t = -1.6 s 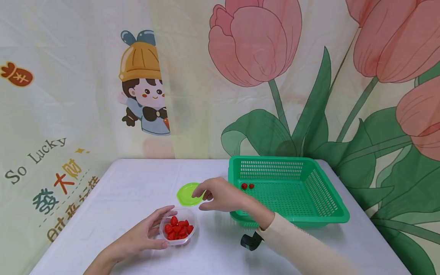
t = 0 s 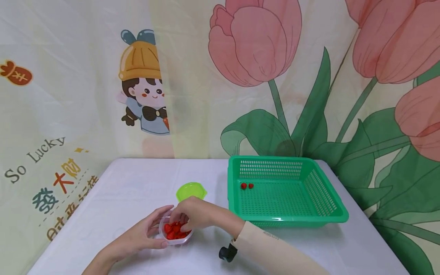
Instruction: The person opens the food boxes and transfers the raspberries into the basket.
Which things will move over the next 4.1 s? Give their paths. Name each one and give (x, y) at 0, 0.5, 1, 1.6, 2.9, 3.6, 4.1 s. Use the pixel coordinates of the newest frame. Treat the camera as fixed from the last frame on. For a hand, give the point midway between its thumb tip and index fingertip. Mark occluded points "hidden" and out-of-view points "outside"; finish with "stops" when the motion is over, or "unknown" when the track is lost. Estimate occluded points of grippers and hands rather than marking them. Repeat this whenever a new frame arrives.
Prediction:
red raspberry: hidden hidden hidden hidden (242, 166) (253, 169) (257, 176)
right hand: (165, 225) (165, 228) (164, 228) (167, 229) (221, 171) (240, 169) (245, 175)

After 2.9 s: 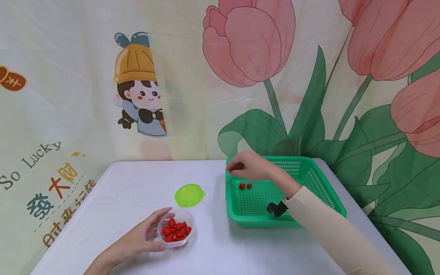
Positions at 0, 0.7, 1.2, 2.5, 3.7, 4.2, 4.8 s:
red raspberry: (239, 167) (250, 170) (255, 176) (256, 185) stops
right hand: (218, 172) (238, 170) (243, 175) (244, 184) (243, 178) (223, 183) (192, 201)

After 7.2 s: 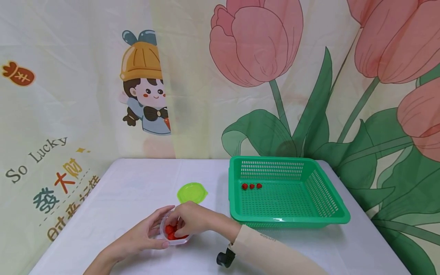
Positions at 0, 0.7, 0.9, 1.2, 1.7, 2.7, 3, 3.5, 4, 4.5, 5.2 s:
red raspberry: (169, 229) (170, 228) (170, 228) (171, 229) (171, 229) (225, 182) (251, 170) (264, 175) (267, 181) (268, 185) (268, 186)
right hand: (160, 229) (162, 226) (160, 227) (161, 229) (160, 229) (214, 184) (238, 171) (252, 175) (255, 181) (255, 184) (255, 184)

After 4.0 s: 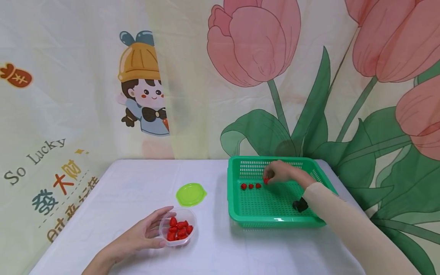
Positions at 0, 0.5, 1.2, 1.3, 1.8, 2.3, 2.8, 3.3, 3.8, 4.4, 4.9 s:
right hand: (254, 181) (254, 184) (254, 184) (254, 183) (249, 176) (225, 184) (200, 197) (180, 212) (170, 220) (165, 230) (162, 234)

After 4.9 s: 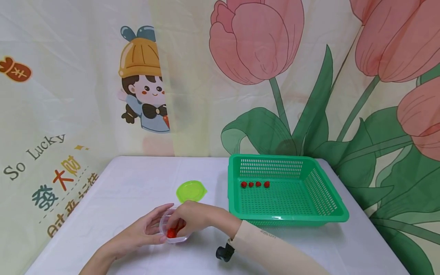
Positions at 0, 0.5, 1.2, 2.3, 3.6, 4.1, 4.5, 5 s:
red raspberry: hidden hidden hidden (192, 214) (267, 174) (274, 178) (274, 182) (273, 185)
right hand: (163, 231) (163, 232) (161, 233) (182, 213) (254, 172) (260, 176) (262, 181) (260, 184)

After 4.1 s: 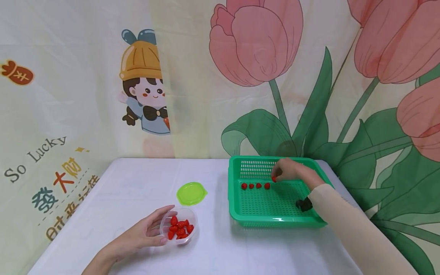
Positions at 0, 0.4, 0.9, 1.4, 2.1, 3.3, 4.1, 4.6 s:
right hand: (261, 177) (262, 182) (261, 185) (261, 186) (263, 182) (222, 189) (187, 206) (175, 216)

